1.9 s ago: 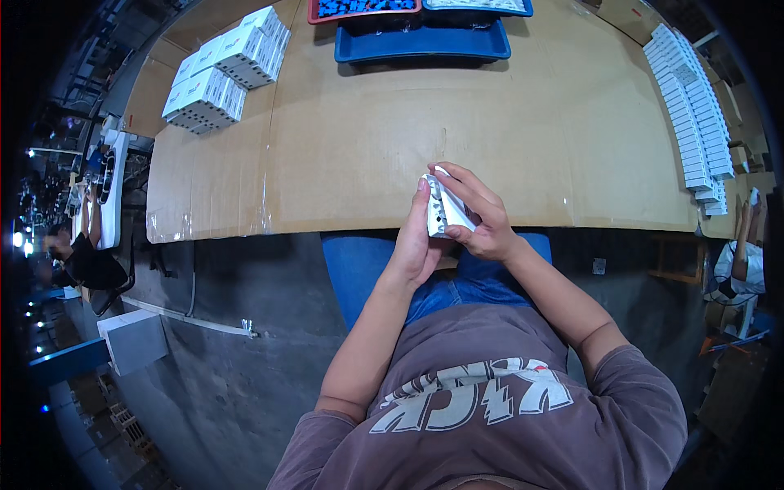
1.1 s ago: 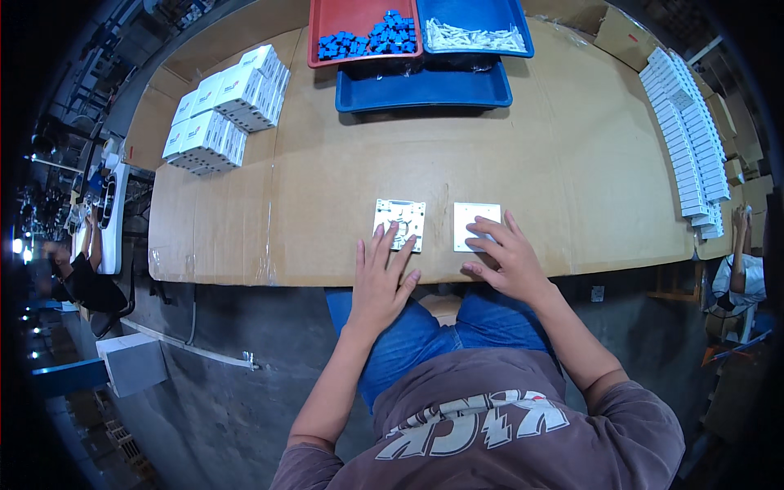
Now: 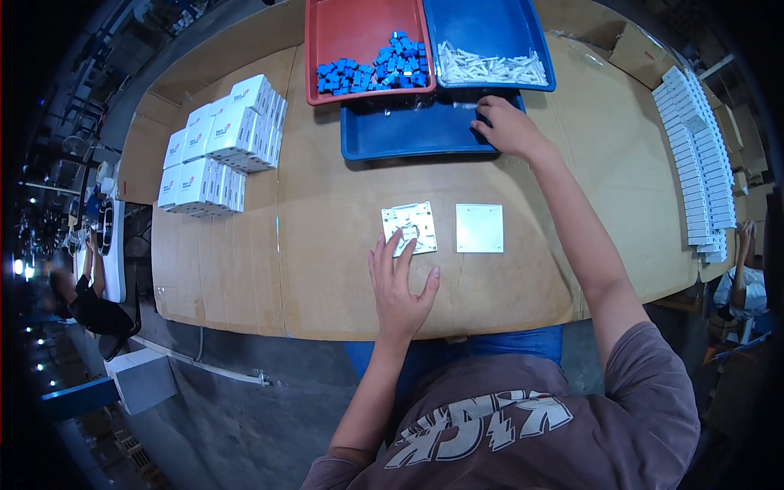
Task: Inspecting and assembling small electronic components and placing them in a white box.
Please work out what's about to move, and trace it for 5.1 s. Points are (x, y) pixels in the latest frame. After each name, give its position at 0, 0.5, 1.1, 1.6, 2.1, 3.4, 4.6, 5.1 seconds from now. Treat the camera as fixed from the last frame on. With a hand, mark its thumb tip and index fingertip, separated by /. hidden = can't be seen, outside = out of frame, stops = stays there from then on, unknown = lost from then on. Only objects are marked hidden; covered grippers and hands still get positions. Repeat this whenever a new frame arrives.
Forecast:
small clear zip bag: hidden (473, 107) (475, 103) (483, 108) (486, 109) (445, 212) (447, 234) (441, 238)
left hand: (434, 271)/(414, 242) (428, 268)/(411, 243) (425, 269)/(412, 245) (420, 267)/(407, 243) (489, 214)/(482, 184) (448, 223)/(440, 226) (469, 256)/(454, 204) (461, 250)/(452, 215)
right hand: (477, 123)/(481, 112) (482, 109)/(480, 100) (489, 109)/(491, 105) (490, 111)/(508, 108) (499, 107)/(501, 104) (465, 211)/(465, 203) (461, 220)/(447, 213) (459, 224)/(454, 217)

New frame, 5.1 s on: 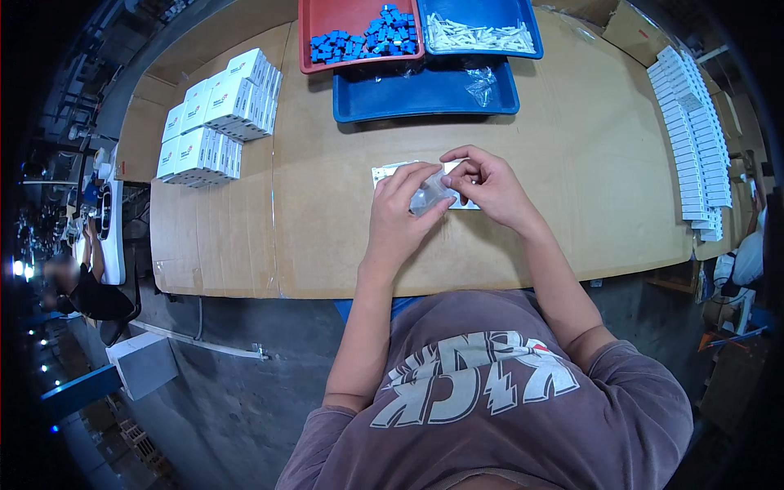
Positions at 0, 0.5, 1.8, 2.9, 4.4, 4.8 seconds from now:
small clear zip bag: (429, 194) (437, 206) (436, 228) (441, 229) (442, 203) (429, 200)
left hand: (448, 205)/(439, 171) (426, 182)/(452, 189) (419, 203)/(455, 216) (425, 202)/(462, 216) (429, 174)/(460, 181) (412, 172)/(442, 171)
right hand: (446, 180)/(441, 174) (455, 174)/(433, 186) (458, 34)/(451, 34) (455, 35)/(450, 34) (455, 172)/(448, 172) (422, 174)/(425, 181)

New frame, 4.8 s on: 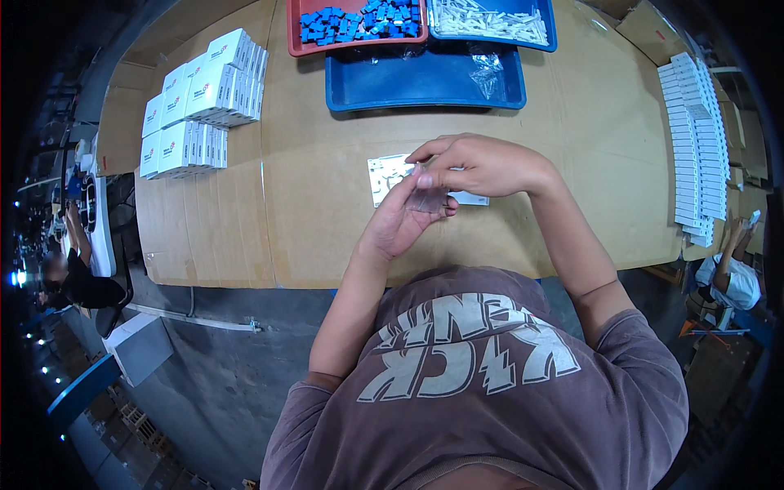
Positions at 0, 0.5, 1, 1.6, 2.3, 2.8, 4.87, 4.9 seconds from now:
small clear zip bag: (428, 196) (428, 202) (440, 205) (430, 198) (438, 199) (430, 205) (432, 217) (432, 217)
white plastic wall anchor: hidden hidden hidden (481, 22) (446, 177) (424, 217) (428, 233) (428, 232)
left hand: (411, 167)/(442, 166) (416, 167)/(445, 174) (422, 177)/(466, 190) (407, 174)/(449, 180) (430, 170)/(459, 177) (418, 172)/(447, 176) (421, 189)/(457, 201) (419, 189)/(456, 200)
right hand: (424, 178)/(425, 179) (419, 192)/(440, 198) (476, 29)/(471, 25) (481, 14)/(476, 7) (454, 182)/(450, 174) (427, 175)/(424, 193) outside outside

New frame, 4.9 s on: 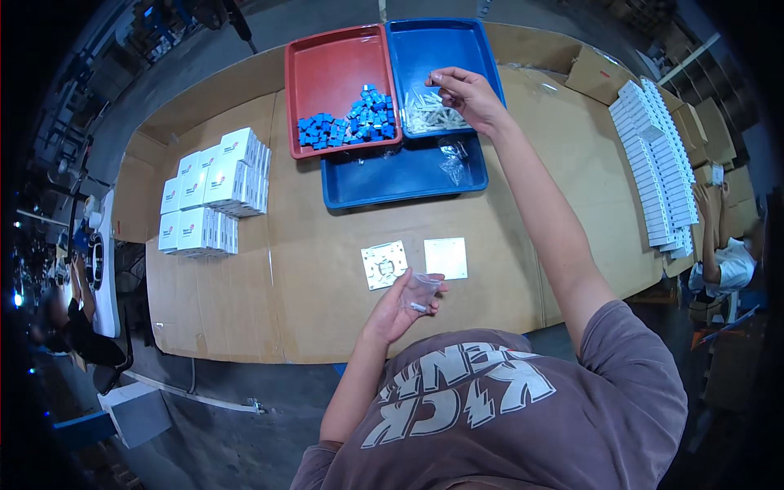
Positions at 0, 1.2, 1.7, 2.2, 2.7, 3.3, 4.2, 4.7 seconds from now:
small clear zip bag: (420, 293) (415, 281) (417, 276) (415, 274) (418, 278) (418, 277) (406, 270) (412, 273)
white plastic wall anchor: (418, 306) (413, 290) (414, 286) (415, 288) (420, 292) (419, 290) (410, 282) (413, 285)
white plastic wall anchor: hidden hidden hidden hidden hidden (443, 101) (431, 222) (415, 258)
left hand: (407, 270)/(439, 276) (401, 256)/(425, 256) (400, 249)/(426, 251) (395, 253)/(425, 254) (398, 258)/(436, 262) (400, 256)/(438, 261) (386, 250)/(422, 248) (392, 252)/(422, 254)
right hand: (436, 77)/(430, 80) (421, 269)/(418, 271) (407, 253)/(408, 265) (409, 245)/(405, 259) (440, 122)/(436, 116) (438, 104)/(438, 101) (435, 224)/(431, 222) (420, 255)/(413, 249)

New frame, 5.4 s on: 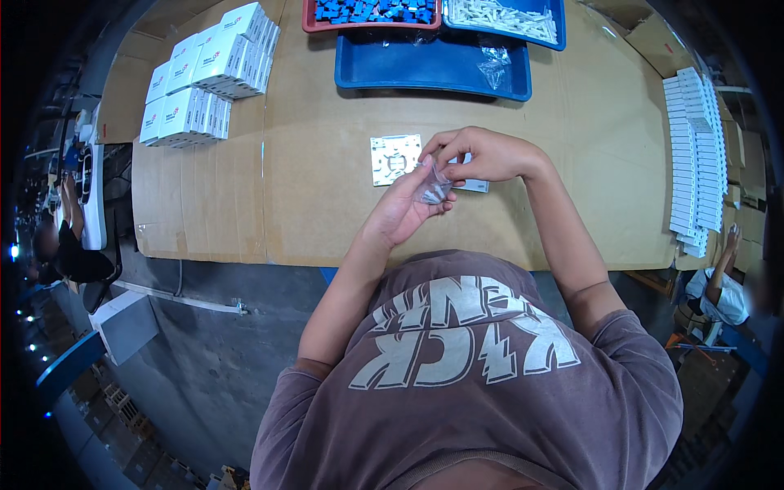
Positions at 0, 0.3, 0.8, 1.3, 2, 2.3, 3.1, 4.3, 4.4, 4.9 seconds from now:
small clear zip bag: (432, 186) (432, 190) (435, 184) (431, 184) (433, 168) (434, 175) (427, 150) stops
left hand: (422, 158)/(449, 163) (423, 158)/(449, 162) (418, 156)/(458, 169) (418, 160)/(454, 169) (418, 143)/(451, 154) (427, 152)/(450, 156) (433, 146)/(437, 139) (411, 143)/(411, 134) stops
right hand: (446, 177)/(438, 175) (431, 174)/(426, 182) (510, 55)/(505, 50) (523, 24)/(525, 24) (468, 145)/(467, 143) (451, 162)/(446, 157) (447, 138)/(443, 120) (431, 137)/(428, 131) stops

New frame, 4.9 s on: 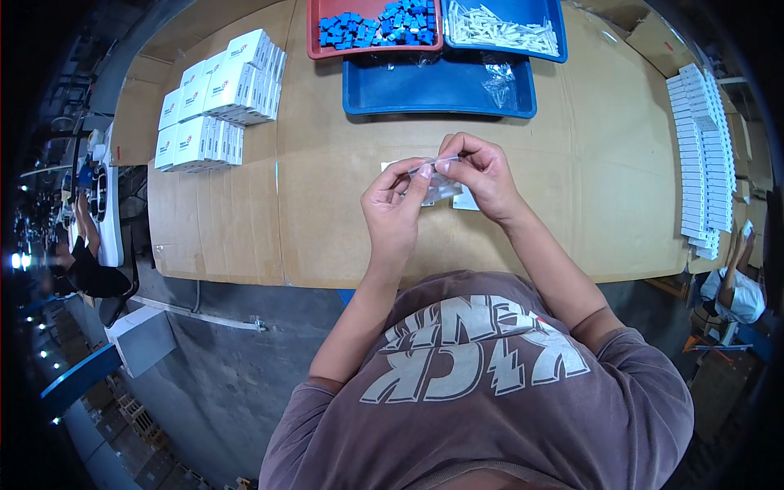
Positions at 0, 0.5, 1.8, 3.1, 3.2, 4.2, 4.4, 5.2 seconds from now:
small clear zip bag: (436, 180) (440, 169) (446, 164) (432, 158) (431, 158) (409, 187) stops
left hand: (423, 171)/(423, 159) (425, 159)/(430, 156) (421, 167)/(421, 163) (424, 172)/(417, 152) (422, 173)/(415, 151) (390, 191)/(388, 185) (392, 192)/(391, 187) (396, 202)/(395, 191)
right hand: (439, 166)/(437, 159) (455, 152)/(451, 149) (442, 178)/(444, 162) (440, 161)/(429, 141) (440, 162)/(429, 142) (425, 183)/(421, 173) (426, 192)/(425, 185) (425, 193)/(426, 191)

